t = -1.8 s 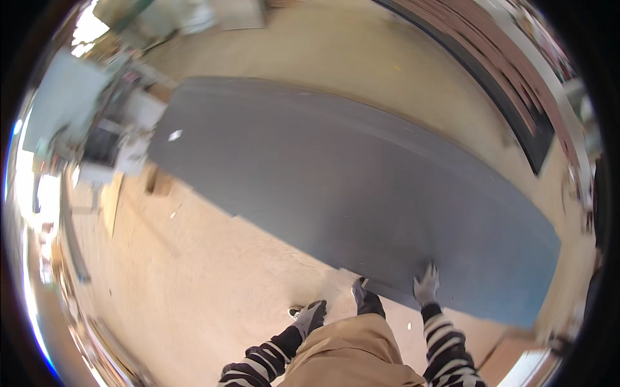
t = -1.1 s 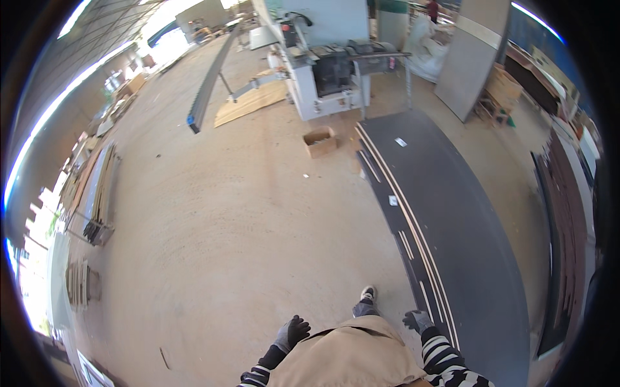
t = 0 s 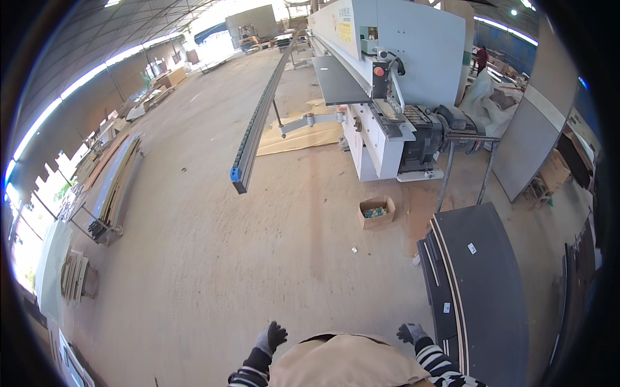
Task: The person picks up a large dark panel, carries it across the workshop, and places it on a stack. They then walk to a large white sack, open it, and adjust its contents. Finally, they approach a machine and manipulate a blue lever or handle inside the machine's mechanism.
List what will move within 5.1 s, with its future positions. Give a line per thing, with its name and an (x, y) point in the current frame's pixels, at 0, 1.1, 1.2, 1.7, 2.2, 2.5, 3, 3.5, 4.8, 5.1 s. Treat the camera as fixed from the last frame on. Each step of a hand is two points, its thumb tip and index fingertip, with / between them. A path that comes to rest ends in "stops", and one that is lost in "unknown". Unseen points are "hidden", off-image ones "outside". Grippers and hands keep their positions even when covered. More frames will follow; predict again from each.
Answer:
wide dark panel with drilled holes and white label: (336, 77) (355, 108) (358, 113) (365, 134) (380, 161) (382, 175) (391, 189) (400, 211) (437, 335) (463, 360)
left hand: (275, 323)/(281, 326) (336, 136)/(338, 143) (340, 134)/(344, 141) (351, 158)/(358, 168) (359, 191)/(365, 203) (368, 222)/(371, 238) (344, 150)/(352, 153) (354, 151)/(364, 158) (410, 265)/(416, 272) (459, 317)/(462, 320)
right hand: (405, 324)/(399, 329) (394, 305)/(389, 308) (389, 305)/(384, 307) (374, 340)/(371, 340) (383, 349)/(378, 347) (422, 309)/(416, 304) (455, 321)/(451, 315) (460, 383)/(454, 384) unknown

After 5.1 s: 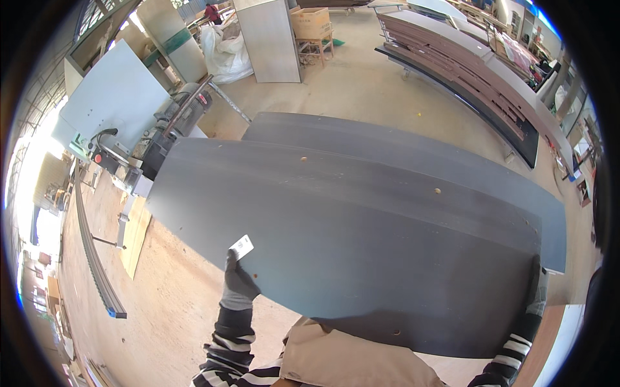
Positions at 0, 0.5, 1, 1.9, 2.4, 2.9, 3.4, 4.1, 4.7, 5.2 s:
wide dark panel with drilled holes and white label: (344, 237) (397, 176) (410, 161) (425, 175) (422, 177) (353, 136) stops
left hand: (230, 251)/(250, 243) (333, 176)/(343, 177) (362, 164)/(368, 166) (380, 233)/(379, 245) (395, 244)/(391, 245) (389, 242)/(387, 249) (347, 325)/(342, 320) (304, 331)/(311, 330) (303, 344)/(302, 347) (251, 350)/(253, 351)
right hand: (536, 261)/(533, 259) (552, 233)/(547, 237) (540, 193)/(536, 199) (472, 221)/(486, 220) (471, 216)/(482, 217) (458, 242)/(465, 241) (416, 270)/(419, 270) (376, 252)/(377, 252) (292, 234)/(295, 239) (272, 258)/(276, 261)

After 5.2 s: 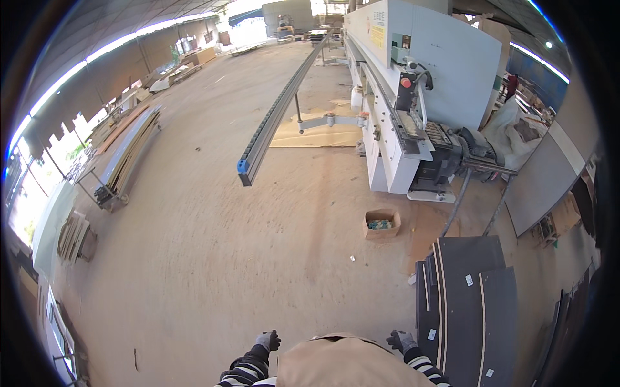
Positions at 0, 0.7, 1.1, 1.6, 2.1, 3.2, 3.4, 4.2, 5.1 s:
long narrow dark panel: hidden hidden hidden hidden (424, 63) (424, 63) (424, 63) (427, 78) (492, 137)
left hand: (281, 340)/(280, 342) (321, 304)/(317, 299) (345, 276)/(342, 273) (362, 234)/(359, 236) (366, 197)/(364, 202) (367, 117)/(364, 123) (367, 116)/(364, 122) (378, 125)/(378, 135) (381, 165)/(378, 182)
right hand: (392, 333)/(389, 336) (410, 329)/(406, 331) (405, 349)/(401, 350) (393, 327)/(390, 329) (385, 327)/(384, 331) (380, 332)/(378, 337) (383, 330)/(381, 335) (380, 335)/(377, 338) (403, 356)/(398, 355)

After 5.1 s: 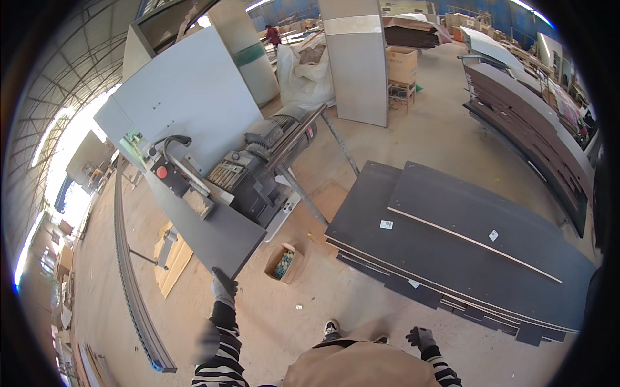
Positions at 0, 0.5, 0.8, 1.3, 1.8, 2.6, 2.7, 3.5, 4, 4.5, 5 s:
long narrow dark panel: (189, 221) (146, 255) (174, 248) (203, 258) (265, 305) (314, 334) (305, 325) (269, 303) (357, 366) outside outside
left hand: (212, 266)/(227, 276) (263, 303)/(274, 309) (245, 286)/(254, 287) (203, 245)/(215, 242) (228, 270)/(240, 266) (304, 333)/(321, 336) (318, 340)/(331, 344) (219, 257)/(233, 251) (253, 285)/(270, 276) (301, 319)/(312, 305) (351, 358)/(356, 351)
right hand: (414, 327)/(410, 331) (365, 294)/(361, 290) (354, 284)/(364, 271) (433, 291)/(425, 301) (476, 306)/(468, 314) (443, 326)/(455, 306) (425, 318)/(438, 299) (417, 299)/(426, 300) (459, 313)/(467, 313) (491, 326)/(495, 327) (522, 341)/(524, 342)

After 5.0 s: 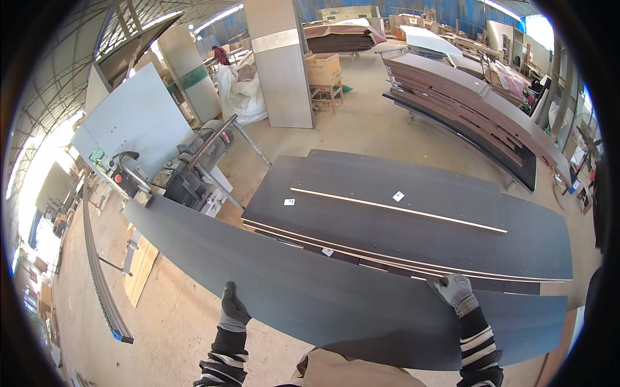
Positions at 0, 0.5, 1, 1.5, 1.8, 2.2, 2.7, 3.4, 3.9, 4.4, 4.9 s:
long narrow dark panel: (334, 302) (406, 319) (443, 288) (453, 254) (460, 267) (450, 322) outside outside outside outside (104, 377)
left hand: (227, 285)/(233, 280) (320, 323)/(329, 311) (424, 303)/(435, 298) (442, 264)/(448, 261) (460, 279)/(466, 274) (461, 338)/(465, 330) outside outside outside outside (97, 381)/(98, 379)
right hand: (434, 283)/(442, 287) (502, 291)/(505, 290) (550, 268)/(553, 269) (560, 239)/(564, 249) (556, 239)/(560, 244) (523, 245)/(526, 244) (482, 303)/(485, 297) outside outside outside/(139, 386) (110, 365)/(118, 362)

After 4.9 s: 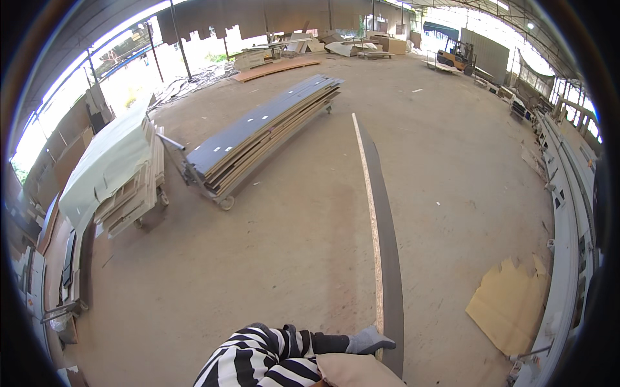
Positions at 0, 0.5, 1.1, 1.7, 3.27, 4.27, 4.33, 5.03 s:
long narrow dark panel: (390, 314) (448, 253) (473, 185) (477, 146) (495, 116) (501, 109) stops
left hand: (387, 346)/(392, 344) (450, 248)/(456, 247) (479, 162)/(477, 169) (476, 132)/(478, 135) (494, 107)/(494, 109) (500, 102)/(500, 104) stops
right hand: (416, 359)/(418, 370) (465, 303)/(459, 321) (486, 224)/(483, 242) (491, 170)/(492, 182) (505, 127)/(506, 132) (509, 118)/(509, 122) (509, 117)/(510, 121) (506, 110)/(507, 114)

